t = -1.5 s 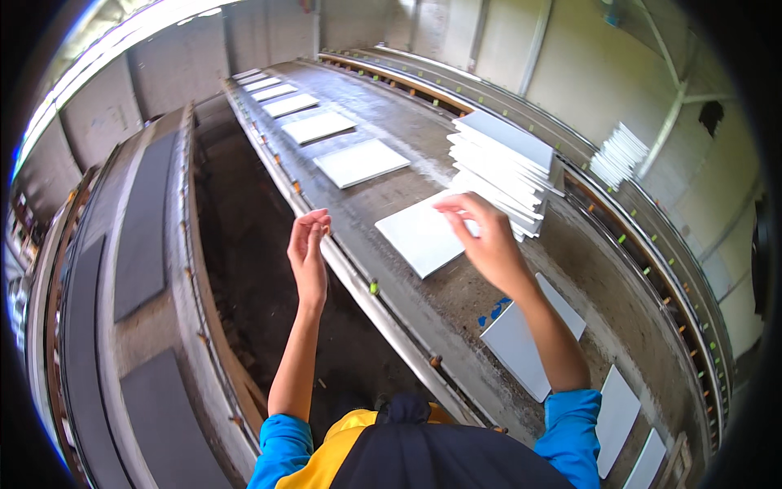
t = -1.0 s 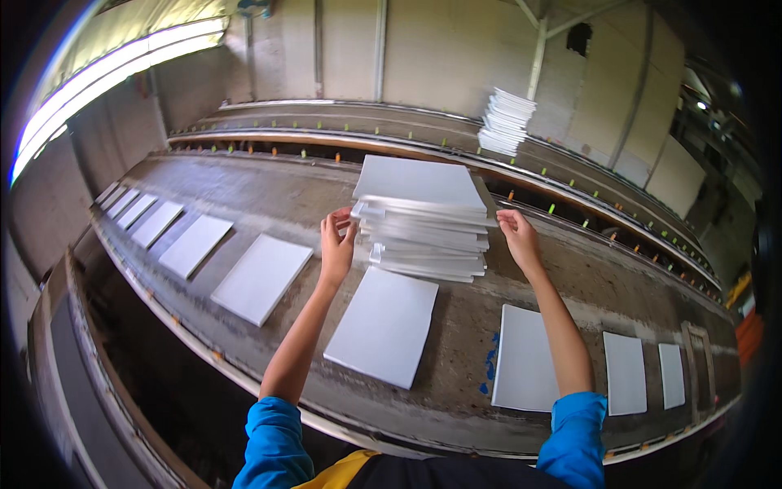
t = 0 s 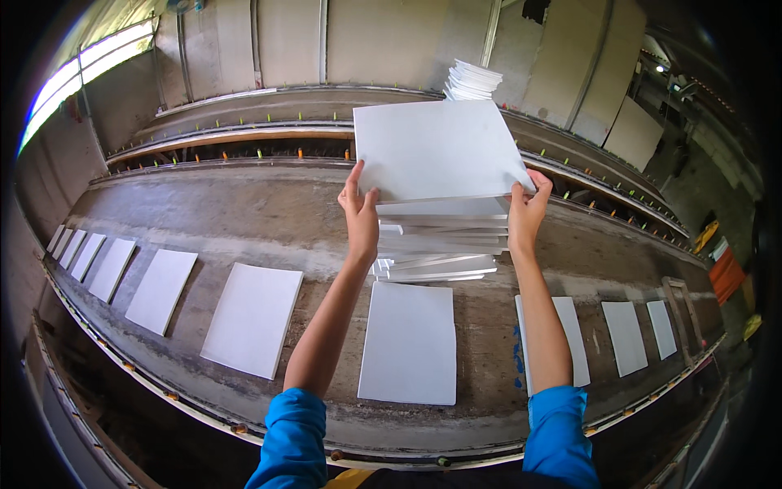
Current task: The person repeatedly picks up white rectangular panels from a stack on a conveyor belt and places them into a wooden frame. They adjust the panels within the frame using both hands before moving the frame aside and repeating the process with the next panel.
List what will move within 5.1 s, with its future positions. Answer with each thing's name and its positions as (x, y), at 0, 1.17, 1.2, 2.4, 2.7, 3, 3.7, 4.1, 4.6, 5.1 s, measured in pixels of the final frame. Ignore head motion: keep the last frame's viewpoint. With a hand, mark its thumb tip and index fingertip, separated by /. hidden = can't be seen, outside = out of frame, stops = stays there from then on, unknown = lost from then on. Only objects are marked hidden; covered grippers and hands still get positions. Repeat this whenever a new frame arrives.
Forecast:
white rectangular panel: (437, 150) (683, 379) (682, 379) (713, 351) (711, 344) (703, 328) (678, 313) (684, 319) stops
left hand: (375, 194)/(363, 167) (662, 349)/(659, 342) (663, 351)/(659, 344) (706, 344)/(702, 331) (703, 339)/(700, 327) (696, 328)/(692, 316) (676, 325)/(673, 318) stops
right hand: (516, 186)/(528, 174) (681, 400)/(682, 391) (680, 400)/(682, 391) (711, 373)/(712, 366) (713, 358)/(713, 353) (706, 334)/(705, 328) (684, 315)/(682, 308) (685, 320)/(683, 313) (686, 325)/(684, 318) (685, 326)/(683, 320)

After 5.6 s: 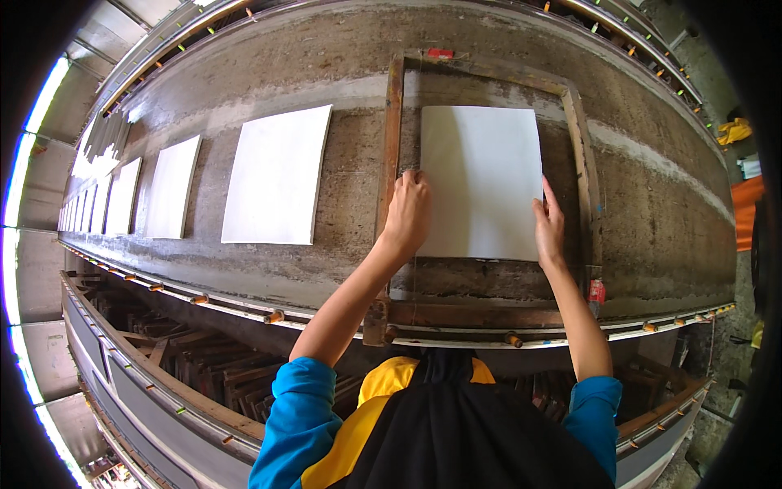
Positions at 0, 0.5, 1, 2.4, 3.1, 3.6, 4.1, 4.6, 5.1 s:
right hand: (535, 200)/(542, 181) (530, 200)/(542, 179) (527, 204)/(540, 181) (513, 204)/(521, 179) (505, 208)/(518, 181) (494, 213)/(507, 182) (491, 188)/(494, 153) (492, 125)/(503, 103) (506, 184)/(526, 156)

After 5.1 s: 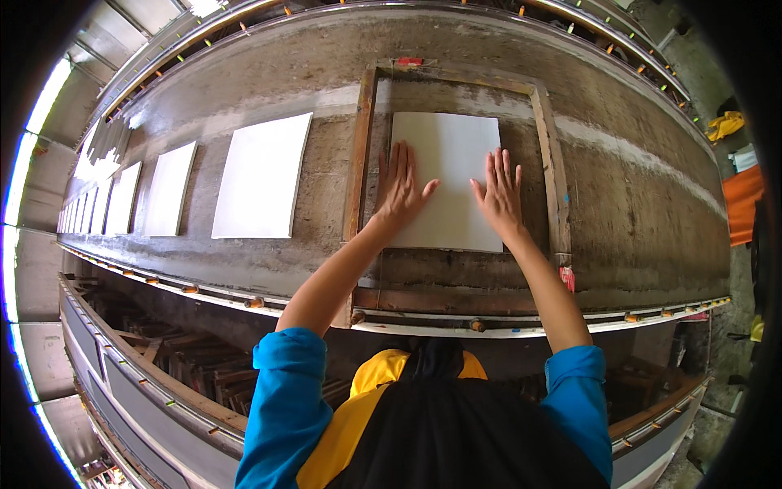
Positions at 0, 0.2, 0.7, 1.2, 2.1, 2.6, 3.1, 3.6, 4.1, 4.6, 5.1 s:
wooden frame: (457, 191) (457, 191) (457, 191) (457, 191) (457, 191) (457, 191) (457, 191) (457, 191) (459, 189) (466, 174) (576, 148)
left hand: (436, 183)/(411, 147) (438, 206)/(412, 166) (454, 229)/(451, 182) (437, 149)/(418, 112) (433, 164)/(401, 129) (440, 230)/(414, 172) (446, 248)/(419, 183) (425, 211)/(393, 154) (368, 190)/(343, 172) (363, 163)/(342, 151) (480, 130)/(442, 103)
right hand: (474, 181)/(493, 153) (467, 203)/(487, 170) (460, 231)/(457, 199) (464, 139)/(476, 112) (484, 156)/(497, 128) (463, 220)/(488, 177) (450, 241)/(479, 191) (497, 208)/(528, 171) (543, 211)/(571, 185) (562, 189)/(590, 169) (649, 174)/(667, 156)

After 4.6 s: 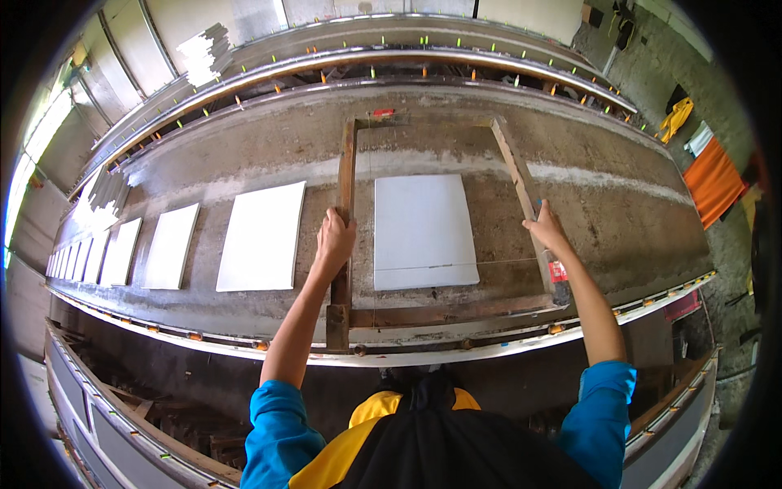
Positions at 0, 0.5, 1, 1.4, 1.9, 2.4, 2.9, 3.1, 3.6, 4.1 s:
wooden frame: (440, 222) (526, 180) (571, 208) (557, 225) (555, 231) (553, 235) (556, 231) (520, 206) stops
left hand: (353, 220)/(335, 212) (445, 178)/(415, 162) (527, 206)/(501, 191) (514, 223)/(491, 209) (512, 234)/(489, 218) (509, 237)/(490, 222) (519, 233)/(499, 218) (516, 259)/(501, 245) (387, 433)/(382, 427) (377, 440)/(374, 438)
right hand: (524, 221)/(546, 198) (596, 186)/(611, 165) (617, 218)/(627, 202) (604, 231)/(613, 215) (604, 238)/(614, 222) (600, 241)/(610, 227) (604, 239)/(613, 225) (626, 233)/(626, 222) (449, 412)/(441, 414) (397, 360)/(397, 357)

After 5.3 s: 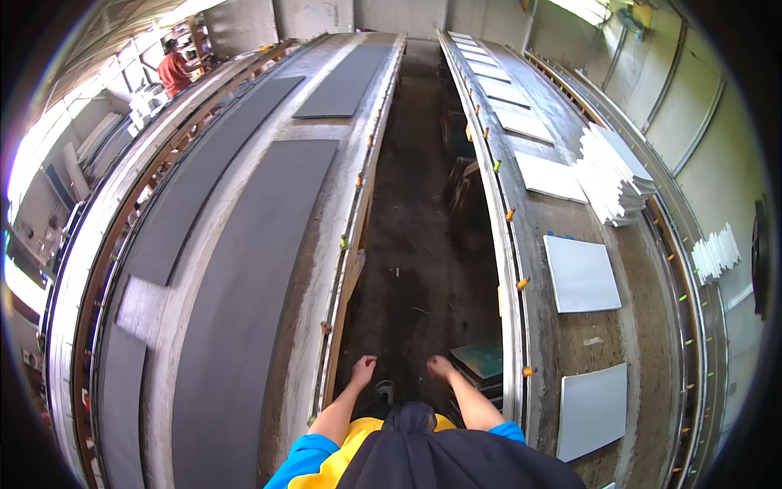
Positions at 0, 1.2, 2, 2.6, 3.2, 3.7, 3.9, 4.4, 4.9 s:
white rectangular panel: (623, 153) (623, 153) (621, 161) (626, 139) (621, 159) (619, 305) (539, 403) outside outside
left hand: (374, 360)/(374, 357) (555, 133)/(560, 135) (596, 138)/(597, 142) (595, 117)/(600, 120) (585, 140)/(595, 148) (604, 246)/(626, 262) (561, 343)/(571, 372) outside outside
right hand: (427, 362)/(427, 368) (602, 193)/(603, 191) (631, 183)/(642, 182) (638, 168)/(653, 177) (608, 157)/(622, 176) (580, 310)/(590, 357) (502, 438)/(500, 459) outside unknown

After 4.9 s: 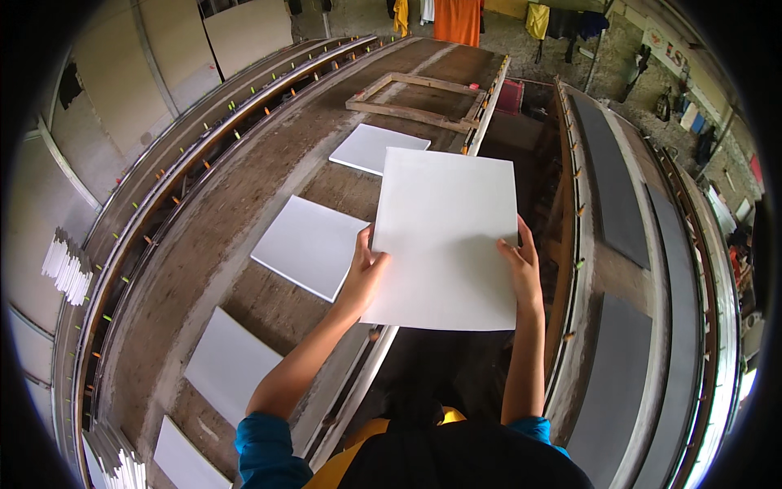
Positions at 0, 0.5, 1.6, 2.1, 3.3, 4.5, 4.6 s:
white rectangular panel: (445, 240) (532, 143) (435, 89) (414, 91) (421, 99) stops
left hand: (390, 255)/(379, 228) (490, 154)/(474, 141) (425, 109)/(411, 110) (410, 110)/(403, 106) (415, 120)/(408, 118) stops
right hand: (501, 241)/(514, 214) (556, 155)/(559, 145) (437, 89)/(430, 92) (418, 84)/(412, 85) (424, 98)/(417, 99) stops

